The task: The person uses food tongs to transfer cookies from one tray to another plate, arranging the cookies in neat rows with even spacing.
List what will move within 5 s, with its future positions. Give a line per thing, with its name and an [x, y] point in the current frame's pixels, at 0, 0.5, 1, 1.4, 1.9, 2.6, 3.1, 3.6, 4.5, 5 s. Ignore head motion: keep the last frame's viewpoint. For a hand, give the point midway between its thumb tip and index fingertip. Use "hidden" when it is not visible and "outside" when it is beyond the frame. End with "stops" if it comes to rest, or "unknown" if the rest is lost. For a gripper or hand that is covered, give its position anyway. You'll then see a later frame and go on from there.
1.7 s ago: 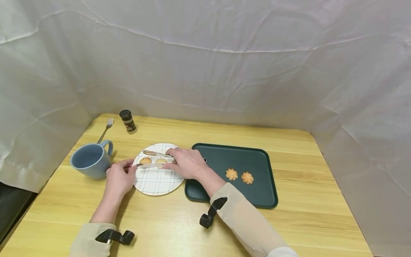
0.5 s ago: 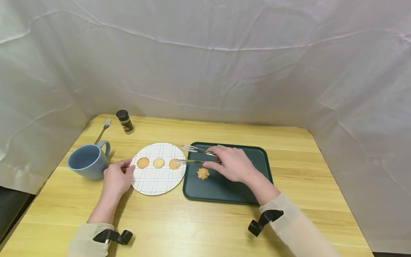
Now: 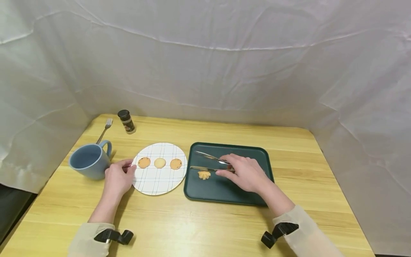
metal food tongs: [220, 163] [225, 173] [225, 173] [226, 172] [227, 171] [218, 168] [205, 169] [197, 174] stops
golden flower-shaped cookie: [204, 174] [204, 174] [205, 171] [205, 171] [205, 169] [194, 167] [182, 169] [173, 175] stops
right hand: [219, 166] [225, 174] [225, 175] [226, 175] [227, 173] [217, 170] [205, 171] [196, 176] stops

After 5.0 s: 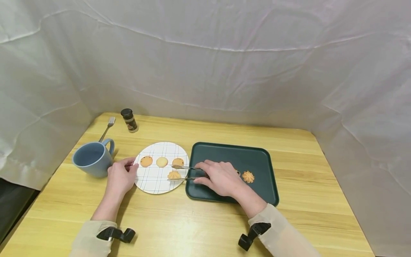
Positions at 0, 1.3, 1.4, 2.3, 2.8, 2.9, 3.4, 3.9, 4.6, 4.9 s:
metal food tongs: [196, 173] [197, 172] [197, 172] [225, 163] [244, 166] [246, 168] [253, 175] stops
right hand: [196, 175] [197, 174] [197, 173] [224, 166] [242, 169] [244, 170] [252, 176] [255, 179] stops

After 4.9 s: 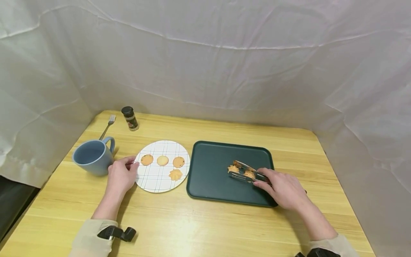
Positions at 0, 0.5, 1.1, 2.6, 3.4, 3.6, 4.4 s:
metal food tongs: [256, 176] [257, 174] [248, 173] [250, 164] [228, 168] [222, 167] [198, 172]
golden flower-shaped cookie: [233, 169] [229, 169] [225, 167] [223, 155] [199, 161] [193, 163] [171, 169]
right hand: [257, 178] [257, 176] [247, 175] [251, 167] [228, 170] [221, 170] [198, 174]

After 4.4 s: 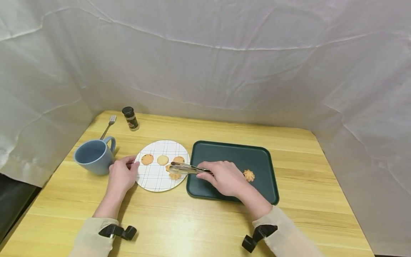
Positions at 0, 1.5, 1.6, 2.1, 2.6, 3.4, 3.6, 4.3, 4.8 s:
metal food tongs: [198, 171] [183, 172] [183, 172] [184, 171] [185, 171] [191, 167] [198, 165] [240, 166] [264, 171]
golden flower-shaped cookie: [171, 168] [157, 175] stops
right hand: [198, 173] [182, 175] [183, 174] [184, 173] [185, 172] [192, 169] [199, 168] [238, 170] [261, 174]

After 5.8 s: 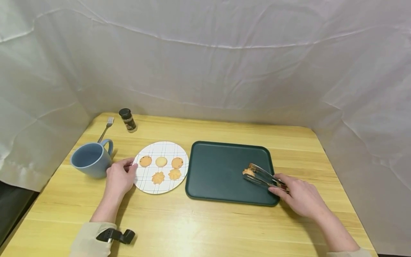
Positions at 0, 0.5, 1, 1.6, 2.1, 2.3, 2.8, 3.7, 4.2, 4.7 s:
metal food tongs: [272, 181] [272, 180] [266, 176] [248, 169] [233, 166] [226, 165] [207, 166] [182, 169] [173, 170] [167, 172]
orange flower-shaped cookie: [249, 173] [247, 172] [241, 167] [221, 162] [206, 162] [199, 162] [180, 164] [157, 170] [148, 173] [145, 174]
right hand: [272, 182] [272, 181] [265, 177] [247, 172] [232, 170] [225, 170] [207, 169] [182, 171] [173, 172] [168, 172]

